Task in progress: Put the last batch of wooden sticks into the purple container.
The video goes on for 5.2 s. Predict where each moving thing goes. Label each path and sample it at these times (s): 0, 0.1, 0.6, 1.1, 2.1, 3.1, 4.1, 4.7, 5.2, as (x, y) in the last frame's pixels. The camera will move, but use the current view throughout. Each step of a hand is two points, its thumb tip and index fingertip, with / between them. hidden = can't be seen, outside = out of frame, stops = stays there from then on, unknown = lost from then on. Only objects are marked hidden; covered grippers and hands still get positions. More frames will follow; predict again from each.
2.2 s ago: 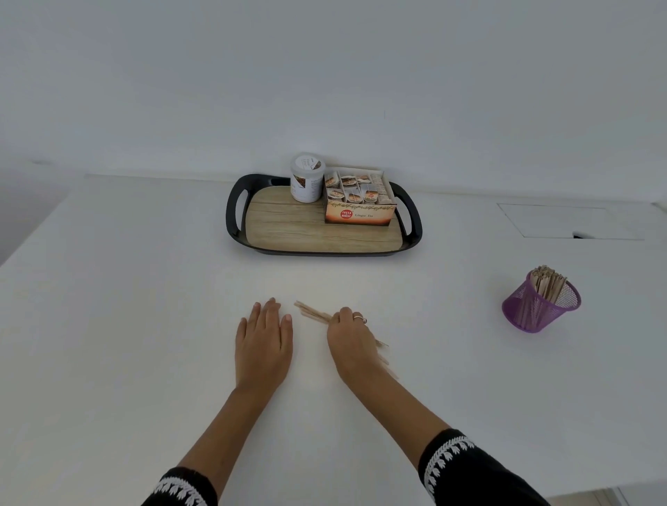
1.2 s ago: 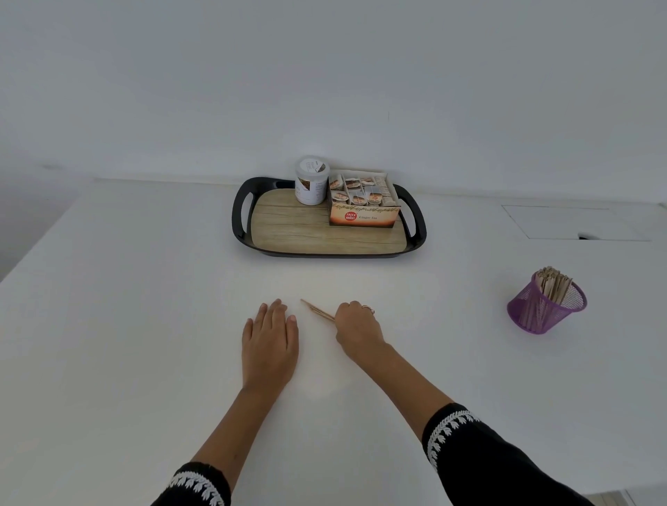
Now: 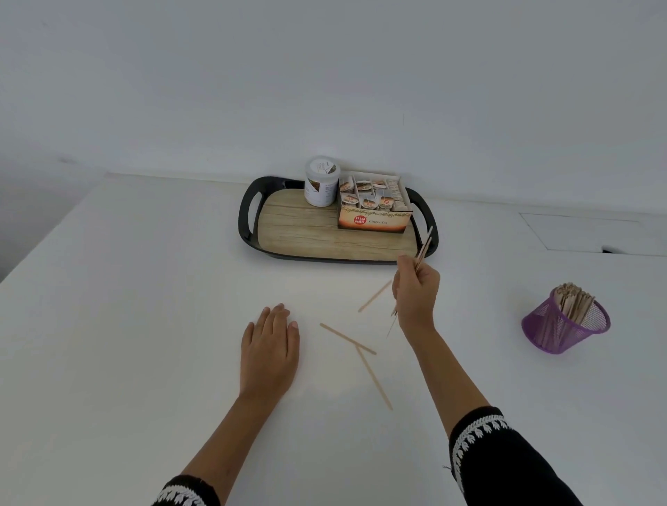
bunch of wooden sticks: (415, 271) (417, 276) (406, 296) (405, 296) (317, 353) (288, 357) stops
single wooden stick: (375, 296) (375, 296) (375, 296) (375, 296) (375, 296) (350, 323) (370, 326) hidden hidden
single wooden stick: (348, 339) (348, 339) (348, 339) (348, 339) (348, 339) (348, 339) (372, 327) hidden hidden
single wooden stick: (374, 378) (374, 378) (374, 378) (374, 378) (374, 378) (374, 378) (374, 378) (363, 358) (371, 365)
left hand: (289, 324)/(285, 312) (289, 324)/(286, 314) (290, 324)/(288, 313) (289, 324)/(288, 312) (325, 325)/(345, 333) (301, 326)/(304, 338) stops
right hand: (399, 259)/(403, 289) (403, 261)/(404, 293) (392, 282)/(398, 311) (389, 282)/(393, 313) (313, 293)/(312, 336) (387, 333)/(372, 334) (386, 337)/(391, 342) (375, 361)/(374, 366) (393, 375)/(388, 378)

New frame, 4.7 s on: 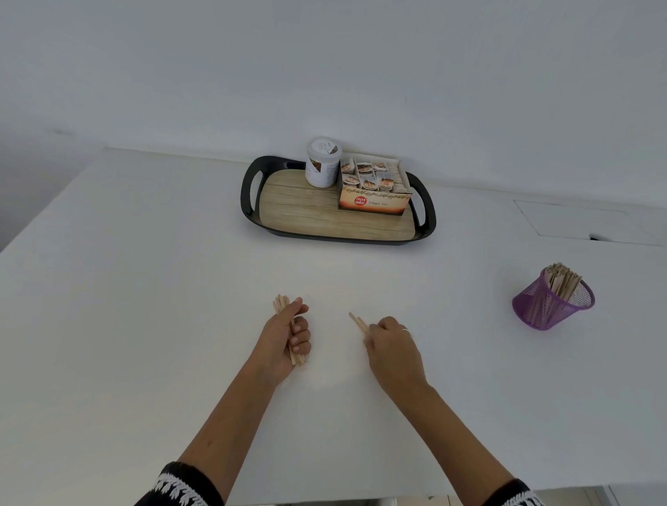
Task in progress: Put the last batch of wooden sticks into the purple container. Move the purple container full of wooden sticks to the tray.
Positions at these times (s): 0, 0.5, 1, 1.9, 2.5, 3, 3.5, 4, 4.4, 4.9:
bunch of wooden sticks: (289, 330) (289, 331) (309, 341) (305, 302) (310, 310) (331, 318) (415, 304) (600, 274) (564, 289) hidden
single wooden stick: (363, 330) (371, 335) (351, 339) hidden hidden hidden hidden hidden hidden hidden
left hand: (301, 302)/(305, 313) (301, 303)/(306, 315) (317, 305)/(327, 322) (323, 287)/(301, 314) (327, 298)/(306, 324) (325, 323)/(324, 334) (388, 310)/(388, 328) (442, 314)/(419, 295) stops
right hand: (375, 333)/(373, 338) (391, 345)/(386, 348) (350, 337)/(349, 334) (364, 329)/(367, 341) (356, 313)/(352, 317) (345, 307)/(330, 314) (454, 287)/(443, 281) (634, 252)/(611, 251) (585, 282)/(565, 283) (581, 280)/(593, 250)

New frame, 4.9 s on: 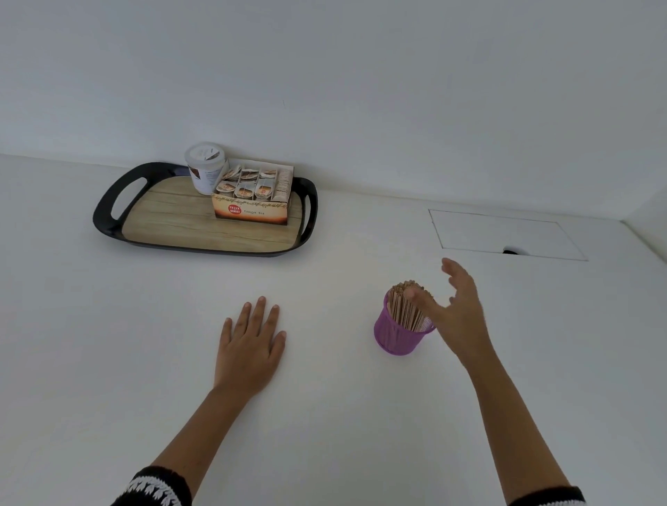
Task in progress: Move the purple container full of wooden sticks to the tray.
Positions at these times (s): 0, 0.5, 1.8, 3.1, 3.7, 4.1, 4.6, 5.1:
purple mesh container: (402, 323) (379, 320) (345, 309) (197, 308) (134, 311) (138, 290) (160, 286) (140, 188)
left hand: (279, 333)/(272, 307) (278, 335)/(272, 309) (255, 336)/(256, 311) (171, 316)/(185, 308) (131, 274)/(147, 272) (81, 259)/(92, 249) (77, 277)/(86, 265) (70, 254)/(79, 240)
right hand: (402, 301)/(440, 265) (353, 336)/(389, 305) (314, 323)/(360, 293) (153, 323)/(202, 294) (91, 325)/(158, 289) (97, 309)/(157, 273) (122, 305)/(176, 269) (106, 205)/(156, 178)

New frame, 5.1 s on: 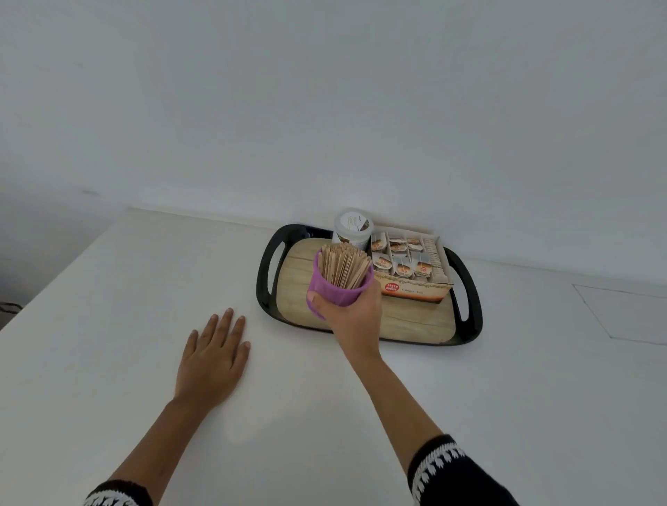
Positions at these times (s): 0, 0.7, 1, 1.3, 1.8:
purple mesh container: (340, 281) (314, 252) (315, 254) (313, 239) (311, 232)
left hand: (243, 342)/(237, 318) (237, 328)/(235, 307) stops
right hand: (310, 301)/(352, 267) (290, 266)/(332, 242) (294, 271)/(328, 255) (297, 255)/(324, 248) (298, 248)/(321, 248)

